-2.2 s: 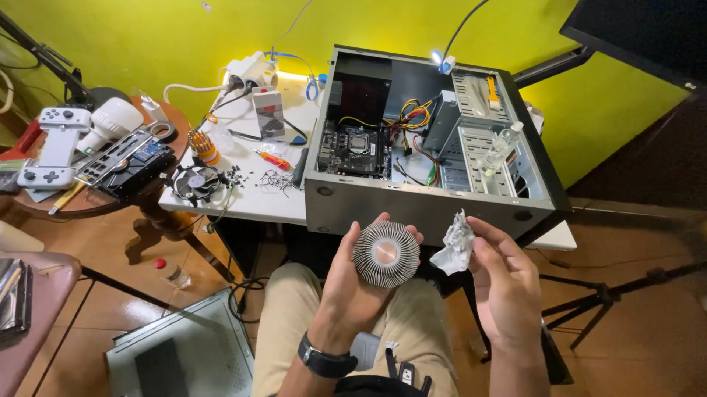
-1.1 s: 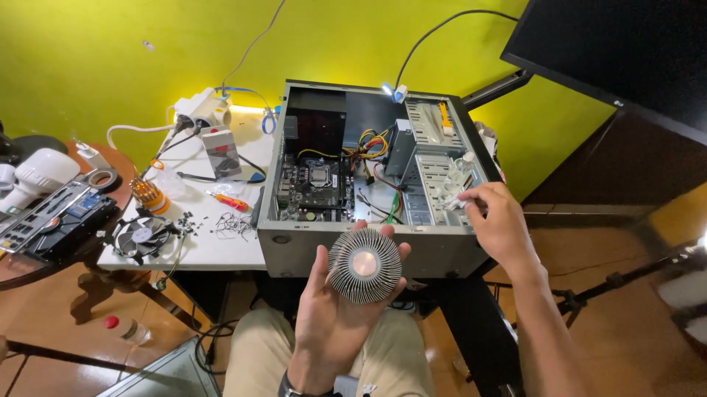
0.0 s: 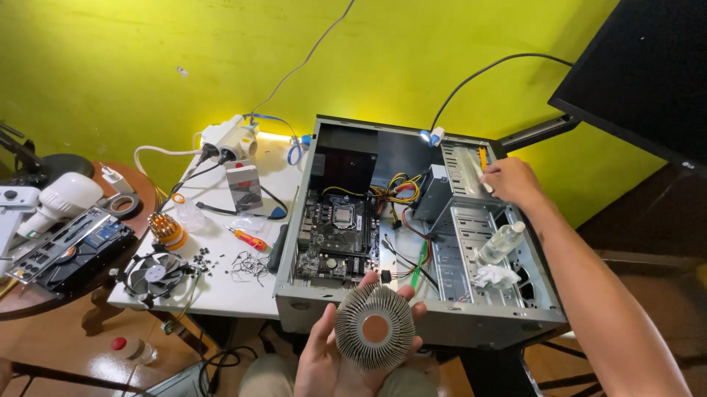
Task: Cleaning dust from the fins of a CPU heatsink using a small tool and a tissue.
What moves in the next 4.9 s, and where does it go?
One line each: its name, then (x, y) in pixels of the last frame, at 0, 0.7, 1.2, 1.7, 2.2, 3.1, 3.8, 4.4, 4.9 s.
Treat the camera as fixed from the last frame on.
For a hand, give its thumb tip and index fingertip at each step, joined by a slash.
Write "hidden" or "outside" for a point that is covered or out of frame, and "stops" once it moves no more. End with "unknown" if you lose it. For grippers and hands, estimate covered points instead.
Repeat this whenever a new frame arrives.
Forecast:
round finned CPU heatsink: (374, 328) outside outside outside outside outside outside outside outside
metal tweezers: (476, 168) outside outside outside outside outside outside outside outside
left hand: (333, 302)/(374, 277) outside/(400, 352) outside/(390, 369) outside/(387, 364) outside/(385, 366) outside/(387, 367) outside/(384, 364) outside/(379, 365) outside/(373, 364)
right hand: (482, 179)/(481, 177) outside outside outside outside outside outside outside outside

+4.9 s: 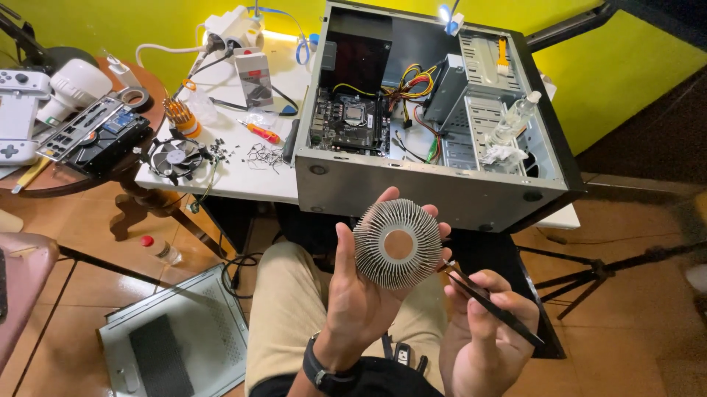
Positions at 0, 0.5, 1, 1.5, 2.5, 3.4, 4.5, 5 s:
round finned CPU heatsink: (398, 244) (393, 243) (390, 242) (394, 241) (434, 276) (435, 278) (412, 238) (419, 247)
crumpled white tissue: (503, 157) (503, 157) (503, 157) (509, 143) (451, 217) (472, 217) (517, 170) (517, 170)
metal tweezers: (494, 305) (565, 234) (541, 159) (554, 156) (513, 250) (526, 257) (548, 282) (496, 344)
left hand: (341, 225)/(395, 193) (337, 223)/(391, 193) (336, 219)/(389, 192) (342, 216)/(395, 191) (406, 248)/(452, 222) (414, 245)/(464, 230) (361, 209)/(428, 181) (360, 220)/(433, 185)
right hand: (474, 302)/(493, 298) (547, 222)/(546, 210) (530, 166)/(514, 155) (538, 160)/(524, 148) (500, 253)/(485, 231) (514, 261)/(500, 245) (528, 289)/(534, 266) (473, 338)/(476, 318)

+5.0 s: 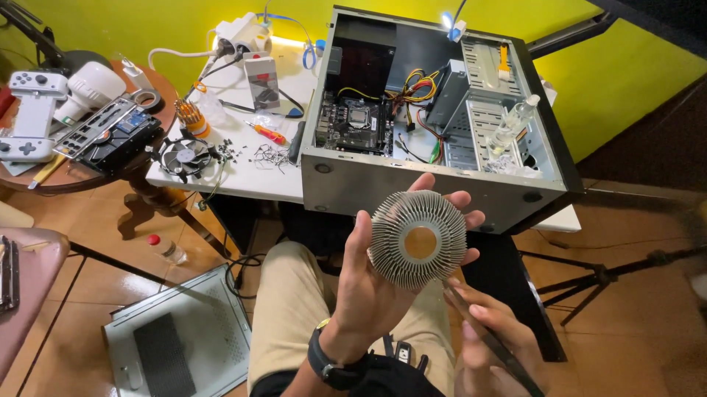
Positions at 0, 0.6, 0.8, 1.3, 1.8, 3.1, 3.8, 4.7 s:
metal tweezers: (492, 336) (484, 336) (486, 334) (489, 341) (488, 343) (481, 323) (472, 333) (477, 319)
left hand: (362, 212)/(432, 182) (359, 216)/(431, 181) (367, 220)/(434, 182) (367, 230)/(434, 184) (356, 224)/(426, 180) (364, 246)/(421, 184) (352, 227)/(407, 181) (360, 245)/(410, 184)
right hand: (470, 331)/(473, 311) (465, 341)/(464, 310) (460, 319)/(463, 304) (480, 340)/(472, 312) (468, 337)/(474, 316) (464, 318)/(468, 303) (452, 317)/(456, 310) (457, 310)/(457, 291)

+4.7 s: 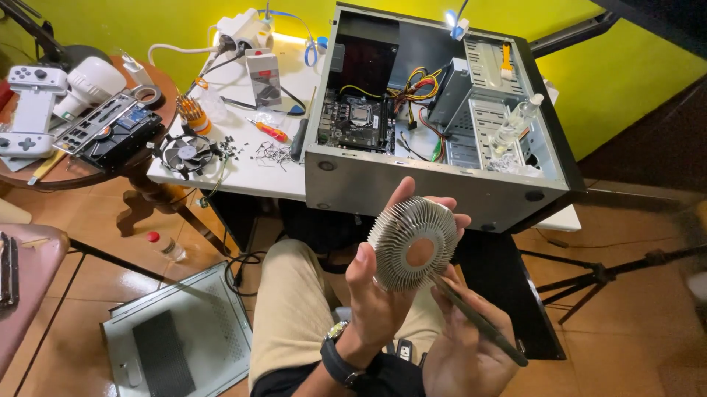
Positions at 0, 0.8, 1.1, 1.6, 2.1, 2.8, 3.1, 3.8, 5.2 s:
round finned CPU heatsink: (414, 245) (410, 232) (413, 235) (417, 243) (414, 246) (409, 221) (416, 226) stops
metal tweezers: (479, 319) (478, 327) (480, 327) (482, 324) (477, 311) (492, 311) (490, 314) (487, 320) (486, 307)
left hand: (364, 245)/(413, 184) (354, 222)/(397, 176) (359, 225)/(397, 176) (363, 243)/(403, 180) (373, 250)/(401, 184) (364, 219)/(388, 173) (373, 224)/(393, 177) (374, 232)/(397, 179) (371, 232)/(392, 180)
right hand: (459, 310)/(459, 291) (452, 312)/(461, 298) (453, 311)/(464, 298) (457, 307)/(462, 298) (464, 303)/(463, 289) (480, 308)/(487, 293) (468, 302)/(480, 292) (461, 305)/(472, 297) (470, 302)/(477, 288)

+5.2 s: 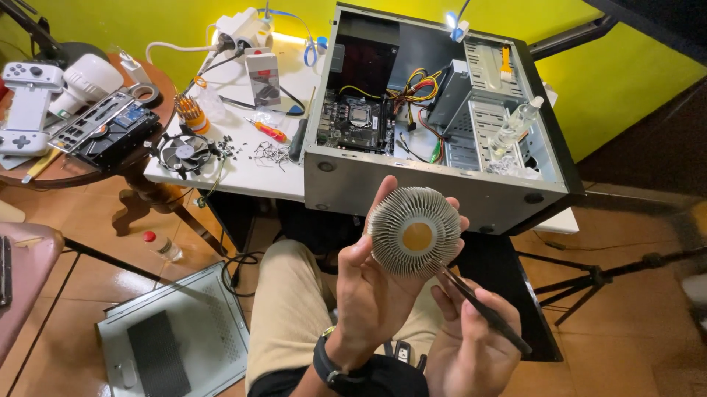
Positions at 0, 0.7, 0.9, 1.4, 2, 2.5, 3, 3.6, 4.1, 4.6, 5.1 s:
round finned CPU heatsink: (415, 233) (416, 236) (417, 236) (406, 230) (415, 231) (417, 232) (418, 235) (403, 225) (409, 233) stops
metal tweezers: (486, 311) (481, 317) (480, 312) (478, 312) (478, 316) (477, 313) (472, 308) (477, 312) (462, 328) (454, 320) (455, 323)
left hand: (371, 235)/(392, 183) (374, 244)/(396, 188) (376, 246)/(399, 191) (366, 234)/(384, 184) (375, 234)/(392, 185) (371, 236)/(392, 189) (375, 233)/(398, 190) (362, 221)/(380, 184) (369, 225)/(384, 191) stops
right hand: (470, 306)/(477, 292) (457, 305)/(463, 296) (464, 300)/(465, 285) (462, 303)/(468, 292) (455, 302)/(463, 292) (458, 301)/(464, 291) (456, 301)/(466, 291) (459, 301)/(463, 291) (437, 306)/(446, 309) (435, 303)/(443, 305) (435, 304)/(441, 304)

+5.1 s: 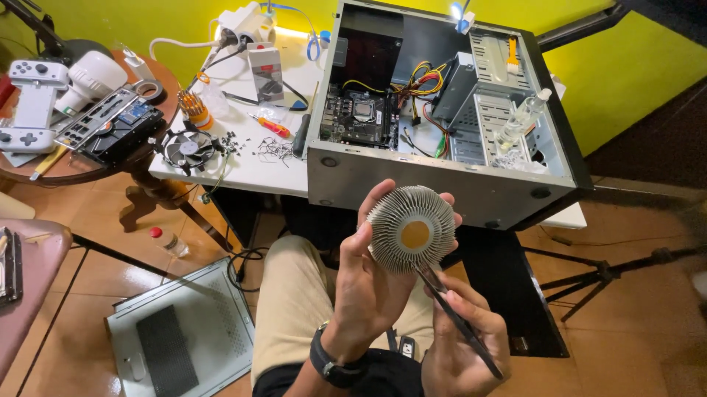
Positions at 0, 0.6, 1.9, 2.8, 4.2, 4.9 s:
round finned CPU heatsink: (412, 230) (409, 227) (399, 222) (397, 223) (453, 263) (431, 263)
crumpled white tissue: (519, 162) (519, 162) (519, 162) (515, 155) (478, 225) (469, 220)
metal tweezers: (458, 320) (468, 322) (567, 233) hidden (564, 237) (539, 239)
left hand: (370, 223)/(393, 187) (368, 217)/(388, 185) (362, 210)/(380, 179) (361, 208)/(381, 179) (446, 277)/(472, 227) (406, 247)/(457, 222)
right hand: (438, 301)/(444, 300) (443, 303)/(457, 303) (551, 218)/(561, 212) (516, 150)/(512, 149) (528, 235)/(530, 229) (523, 240)/(499, 230)

